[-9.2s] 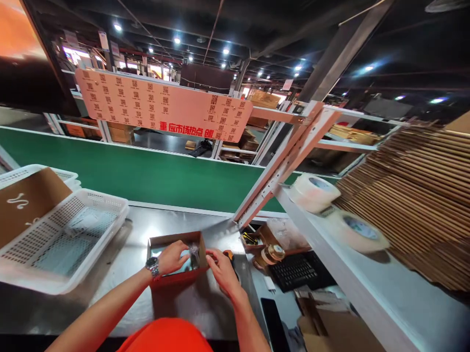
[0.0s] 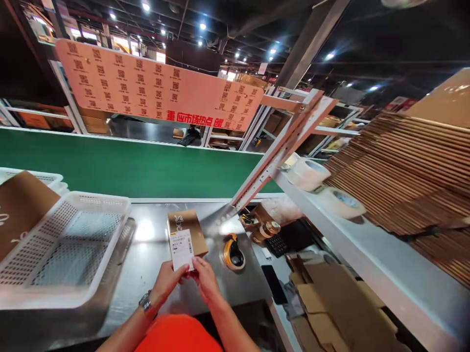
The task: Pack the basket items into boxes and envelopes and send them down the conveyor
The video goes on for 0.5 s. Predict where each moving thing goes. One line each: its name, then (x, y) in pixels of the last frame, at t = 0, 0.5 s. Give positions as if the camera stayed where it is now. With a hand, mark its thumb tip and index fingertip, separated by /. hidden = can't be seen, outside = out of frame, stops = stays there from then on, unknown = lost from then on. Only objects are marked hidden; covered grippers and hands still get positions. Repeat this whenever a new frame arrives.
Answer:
white shipping label: (181, 249) (201, 264)
left hand: (192, 265)/(190, 270) (213, 280)/(209, 279)
right hand: (193, 258)/(186, 263) (220, 283)/(213, 283)

